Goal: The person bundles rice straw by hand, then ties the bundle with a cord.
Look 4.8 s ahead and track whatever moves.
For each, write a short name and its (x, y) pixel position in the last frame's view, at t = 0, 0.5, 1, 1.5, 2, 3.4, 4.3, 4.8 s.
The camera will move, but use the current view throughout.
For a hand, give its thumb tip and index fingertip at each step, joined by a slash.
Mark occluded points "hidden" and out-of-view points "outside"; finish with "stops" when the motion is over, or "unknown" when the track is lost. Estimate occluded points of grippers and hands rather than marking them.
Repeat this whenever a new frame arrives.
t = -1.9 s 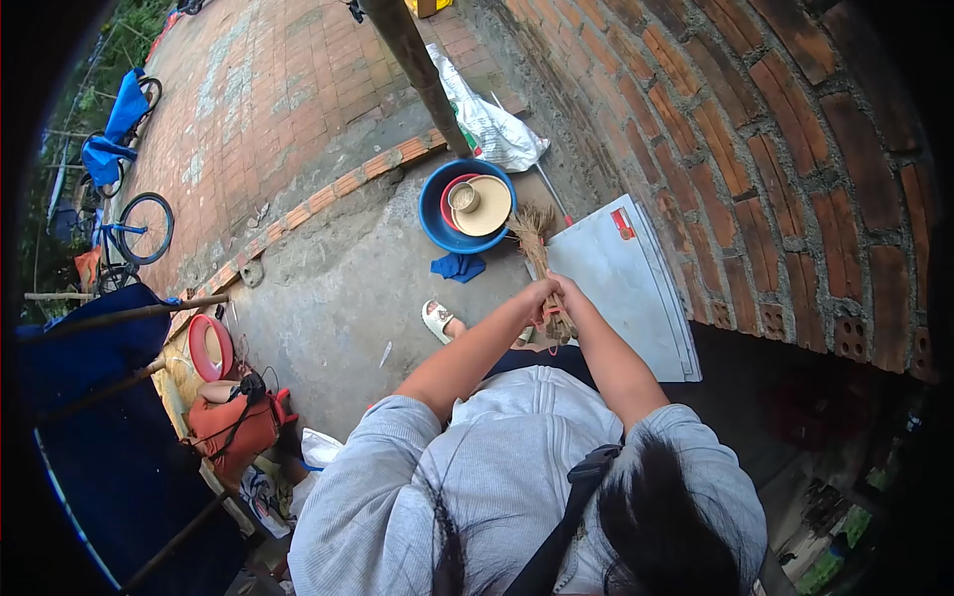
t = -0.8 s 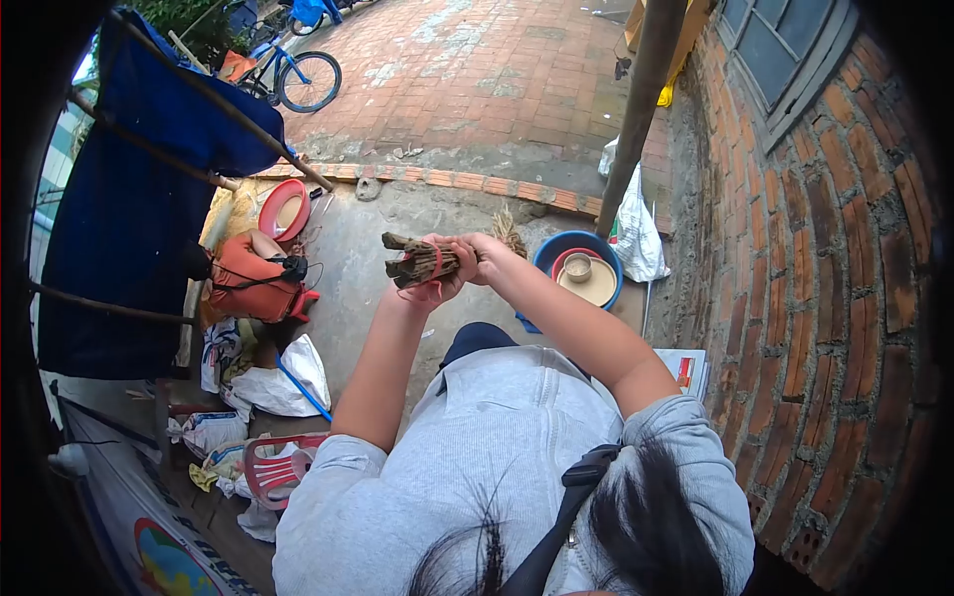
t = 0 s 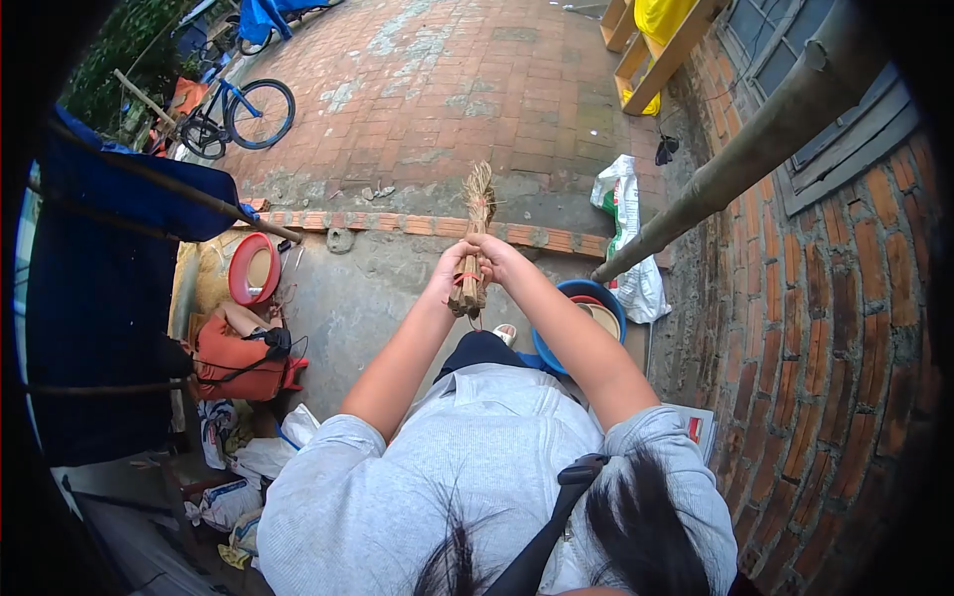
straw bundle broom tied with red cord: (474, 247) (563, 241) (493, 220) (534, 230) (494, 275) (445, 457) (506, 493) (520, 508)
left hand: (478, 249)/(485, 255) (565, 250)/(566, 256) (507, 231)/(507, 233) (521, 232)/(521, 235) (499, 293)/(502, 294) (448, 472)/(444, 485) (500, 506)/(499, 509) (521, 513)/(516, 519)
right hand: (470, 240)/(470, 249) (561, 244)/(555, 250) (497, 222)/(495, 229) (524, 227)/(524, 235) (497, 280)/(488, 285) (451, 455)/(441, 455) (511, 490)/(501, 494) (527, 504)/(518, 501)

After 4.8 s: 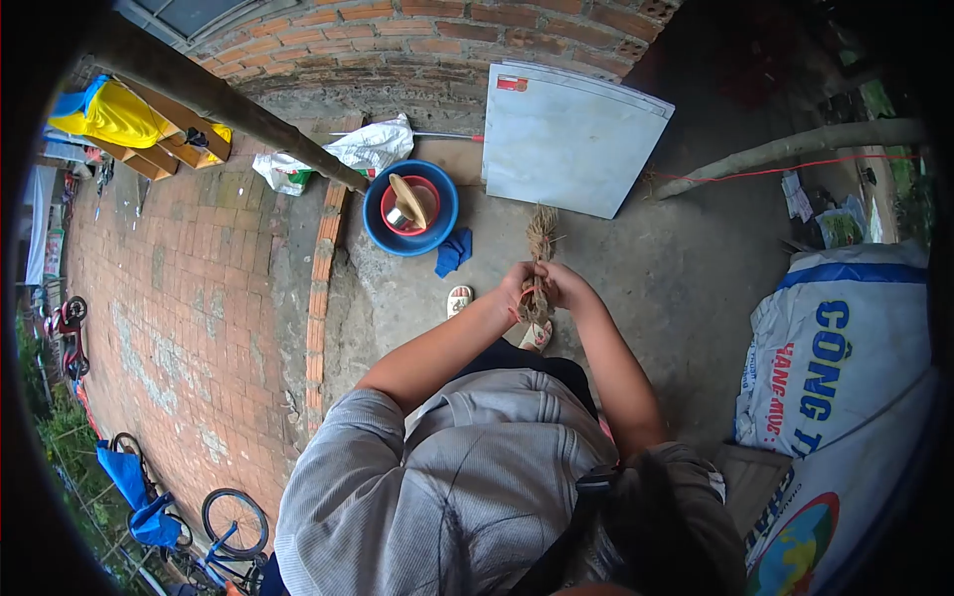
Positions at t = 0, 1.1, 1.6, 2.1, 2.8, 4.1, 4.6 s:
straw bundle broom tied with red cord: (538, 271) (501, 275) (437, 239) (538, 275) (492, 263) (580, 282) (503, 205)
left hand: (544, 269)/(550, 275) (505, 263)/(505, 269) (448, 234)/(452, 238) (541, 273)/(545, 285) (509, 258)/(513, 261) (586, 275)/(590, 278) (496, 189)/(512, 188)
right hand: (536, 263)/(531, 273) (498, 254)/(493, 261) (442, 230)/(433, 240) (533, 268)/(522, 272) (501, 253)/(491, 261) (567, 265)/(555, 278) (491, 197)/(480, 203)

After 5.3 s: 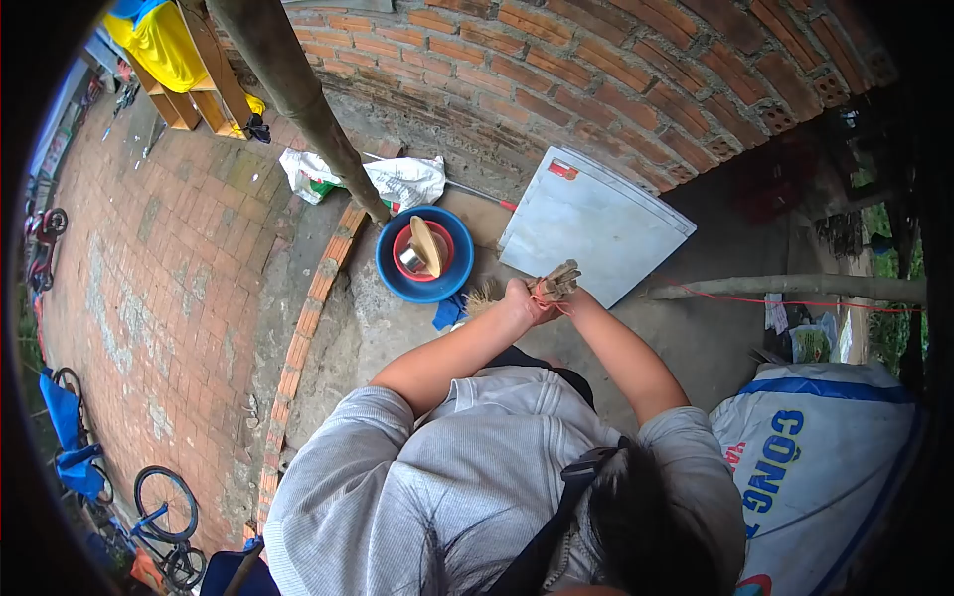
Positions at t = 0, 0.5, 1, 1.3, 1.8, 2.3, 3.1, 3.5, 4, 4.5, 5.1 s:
straw bundle broom tied with red cord: (540, 291) (547, 233) (552, 243) (537, 204) (516, 274) (556, 355) (616, 410) (662, 427) (664, 456) (719, 407) (734, 436)
left hand: (538, 280)/(557, 272) (547, 221)/(558, 213) (558, 227)/(564, 228) (550, 216)/(555, 218) (519, 271)/(523, 273) (565, 345)/(575, 347) (620, 412)/(625, 416) (661, 437)/(657, 445) (673, 455)/(667, 456) (720, 412)/(717, 414) (738, 433)/(736, 433)
right hand: (529, 254)/(522, 262) (536, 236)/(539, 243) (537, 231)/(535, 246) (527, 208)/(533, 221) (511, 268)/(504, 281) (558, 339)/(552, 347) (613, 405)/(604, 409) (664, 434)/(656, 433) (656, 449)/(650, 447) (714, 404)/(713, 401) (731, 430)/(730, 425)

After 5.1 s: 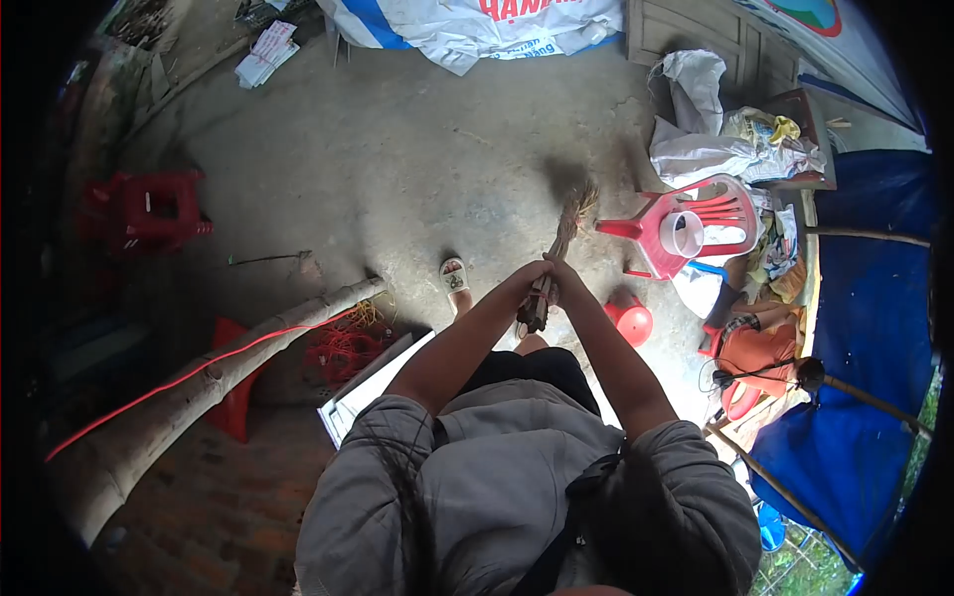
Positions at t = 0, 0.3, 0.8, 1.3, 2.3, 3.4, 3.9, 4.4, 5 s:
straw bundle broom tied with red cord: (555, 256) (480, 228) (563, 143) (613, 84) (449, 34) (353, 38) (224, 44) (239, 71) (170, 87)
left hand: (552, 268)/(552, 274) (484, 239)/(485, 244) (574, 160)/(577, 167) (611, 85)/(614, 88) (435, 30)/(441, 29) (343, 29)/(343, 28) (219, 41)/(220, 39) (228, 73)/(226, 73) (159, 88)/(159, 86)
right hand: (543, 254)/(534, 264) (469, 231)/(464, 237) (554, 151)/(552, 161) (593, 89)/(590, 94) (435, 42)/(434, 50) (351, 44)/(341, 47) (225, 51)/(223, 57) (240, 76)/(236, 84) (169, 95)/(168, 99)

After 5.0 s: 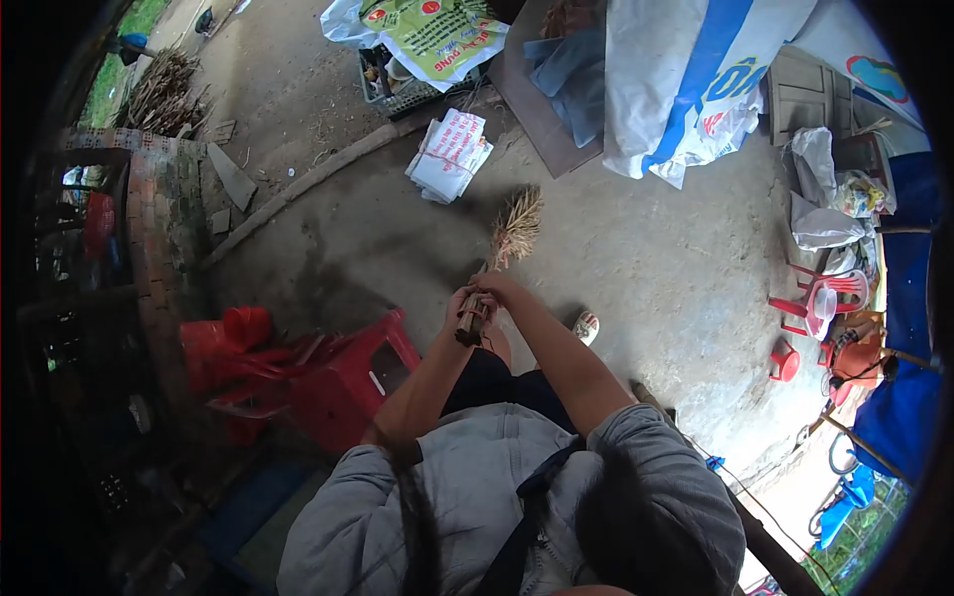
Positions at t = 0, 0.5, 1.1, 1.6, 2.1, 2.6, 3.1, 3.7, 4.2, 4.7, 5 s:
straw bundle broom tied with red cord: (490, 276) (494, 304) (460, 309) (284, 198) (258, 203) (238, 185) (222, 225) (281, 193) (305, 201) (616, 266) (776, 271)
left hand: (479, 284)/(485, 284) (494, 309)/(498, 313) (455, 300)/(458, 307) (284, 200)/(289, 201) (262, 193)/(262, 197) (231, 195)/(236, 198) (216, 217)/(216, 215) (277, 190)/(276, 195) (274, 191)/(305, 195) (665, 309)/(661, 278) (808, 297)/(812, 282)
right hand: (473, 282)/(472, 287) (483, 302)/(483, 310) (450, 292)/(447, 302) (290, 197)/(291, 210) (249, 194)/(252, 205) (245, 189)/(251, 199) (222, 228)/(227, 233) (280, 199)/(286, 205) (297, 188)/(295, 199) (609, 242)/(570, 262) (771, 269)/(740, 266)

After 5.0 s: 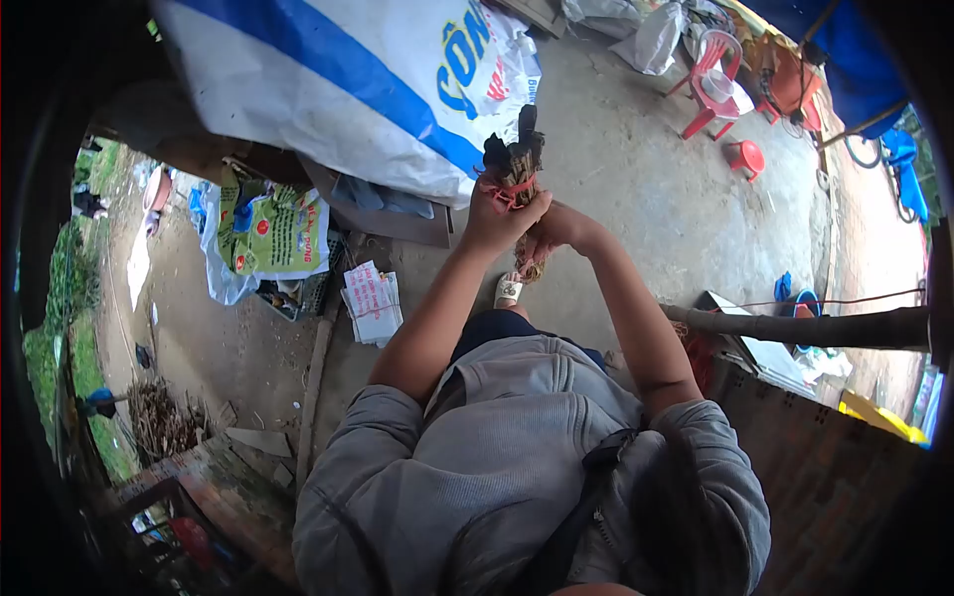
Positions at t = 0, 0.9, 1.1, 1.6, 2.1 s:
straw bundle broom tied with red cord: (522, 206) (770, 182) (789, 250) (793, 401) (792, 430)
left hand: (546, 198)/(535, 185) (788, 187)/(796, 183) (805, 253)/(811, 257) (802, 411)/(807, 420) (805, 439)/(809, 441)
right hand: (532, 199)/(520, 220) (747, 180)/(750, 185) (767, 239)/(770, 245) (774, 389)/(779, 391) (799, 426)/(797, 429)

